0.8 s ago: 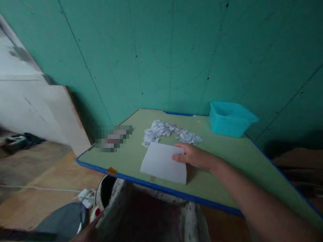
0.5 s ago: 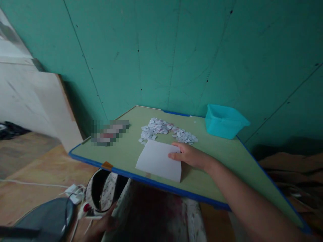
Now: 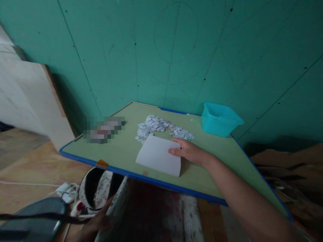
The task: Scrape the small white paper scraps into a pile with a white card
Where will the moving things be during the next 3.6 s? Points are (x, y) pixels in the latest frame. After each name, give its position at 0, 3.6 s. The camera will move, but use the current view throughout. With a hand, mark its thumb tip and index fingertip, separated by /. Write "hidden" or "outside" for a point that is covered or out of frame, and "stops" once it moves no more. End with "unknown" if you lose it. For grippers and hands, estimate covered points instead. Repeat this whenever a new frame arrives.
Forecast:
white card: (159, 155) (152, 160)
right hand: (169, 151)/(167, 147) (164, 155)/(161, 150)

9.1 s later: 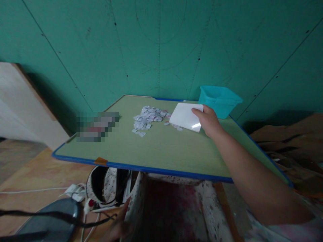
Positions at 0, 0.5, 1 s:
white card: (186, 117) (184, 118) (173, 118)
right hand: (192, 109)/(192, 110) (190, 110)/(190, 110) (182, 112)/(182, 112)

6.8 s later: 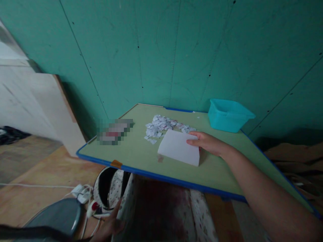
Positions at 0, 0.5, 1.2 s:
white card: (179, 147) (176, 151) (170, 158)
left hand: (125, 223)/(126, 207) (128, 223)/(133, 201) (124, 220)/(125, 196)
right hand: (187, 142)/(183, 137) (183, 146)/(180, 143) (179, 151)/(175, 150)

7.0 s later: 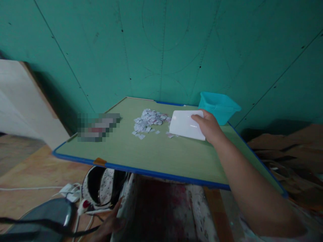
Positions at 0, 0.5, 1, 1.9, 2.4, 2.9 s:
white card: (187, 124) (188, 125) (184, 129) (169, 132) (160, 143) (157, 148)
left hand: (122, 220)/(123, 211) (123, 218)/(123, 208) (122, 220)/(124, 213) (117, 217)/(110, 215) (116, 212)/(118, 205) (117, 214)/(116, 209)
right hand: (193, 116)/(193, 116) (194, 115)/(193, 117) (189, 119)/(189, 118) (177, 129)/(175, 126) (171, 137)/(168, 134) (167, 141)/(164, 139)

